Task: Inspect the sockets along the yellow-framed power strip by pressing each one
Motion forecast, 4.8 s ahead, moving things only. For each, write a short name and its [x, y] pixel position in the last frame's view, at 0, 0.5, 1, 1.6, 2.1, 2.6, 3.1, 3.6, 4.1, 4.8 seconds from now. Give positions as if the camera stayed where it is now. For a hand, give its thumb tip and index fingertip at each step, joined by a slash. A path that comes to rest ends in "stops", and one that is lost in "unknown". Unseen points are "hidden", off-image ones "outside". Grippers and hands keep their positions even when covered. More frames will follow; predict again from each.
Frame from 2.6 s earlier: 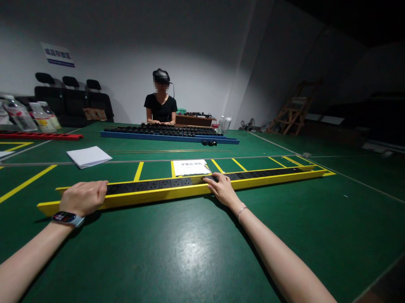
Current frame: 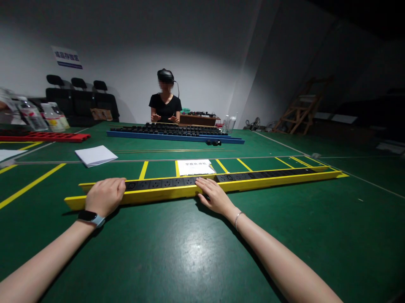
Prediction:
right hand: [201, 195]/[194, 183] [205, 191]/[199, 183] [202, 194]/[197, 183] [202, 193]/[198, 184] [206, 190]/[203, 184] stops

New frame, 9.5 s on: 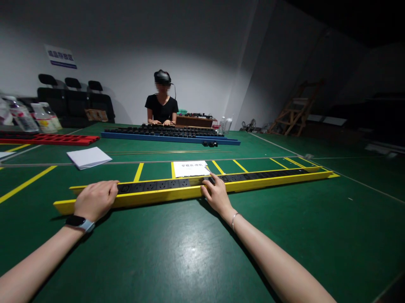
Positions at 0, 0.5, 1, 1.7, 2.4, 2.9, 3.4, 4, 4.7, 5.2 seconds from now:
left hand: [116, 188]/[117, 184] [114, 186]/[116, 183] [128, 187]/[132, 185] [131, 190]/[131, 183] stops
right hand: [203, 187]/[203, 183] [201, 190]/[198, 182] [196, 194]/[191, 184] [199, 192]/[195, 184] [199, 192]/[194, 182] [200, 191]/[196, 181] [201, 190]/[197, 182] [201, 189]/[200, 182] stops

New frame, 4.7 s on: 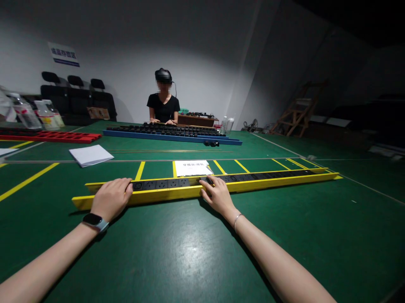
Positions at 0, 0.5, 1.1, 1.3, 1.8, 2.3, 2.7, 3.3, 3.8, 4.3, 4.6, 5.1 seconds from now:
right hand: [204, 190]/[201, 182] [205, 189]/[202, 182] [204, 189]/[202, 182] [204, 189]/[202, 182] [204, 189]/[203, 182] [204, 188]/[203, 182] [204, 189]/[203, 182] [201, 191]/[200, 181] [191, 203]/[184, 187] [196, 197]/[192, 183] [196, 197]/[192, 182] [199, 194]/[194, 183]

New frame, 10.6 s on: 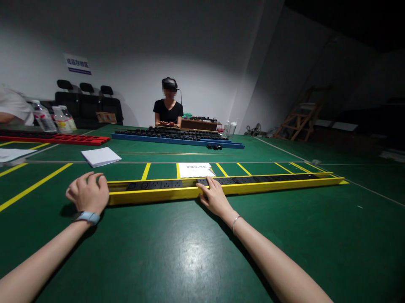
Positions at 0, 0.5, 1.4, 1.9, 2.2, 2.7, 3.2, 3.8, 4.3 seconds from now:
long yellow-framed power strip with black sockets: [213, 188] [213, 188] [227, 186] stops
left hand: [100, 178]/[98, 178] [98, 181]/[96, 180] [137, 185]/[132, 175] [145, 194]/[145, 180] stops
right hand: [203, 196]/[198, 185] [201, 195]/[198, 185] [199, 196]/[195, 184] [199, 196]/[197, 183] [197, 195]/[198, 181] [202, 191]/[205, 178] [199, 197]/[193, 184] [201, 193]/[198, 185] [204, 191]/[203, 184]

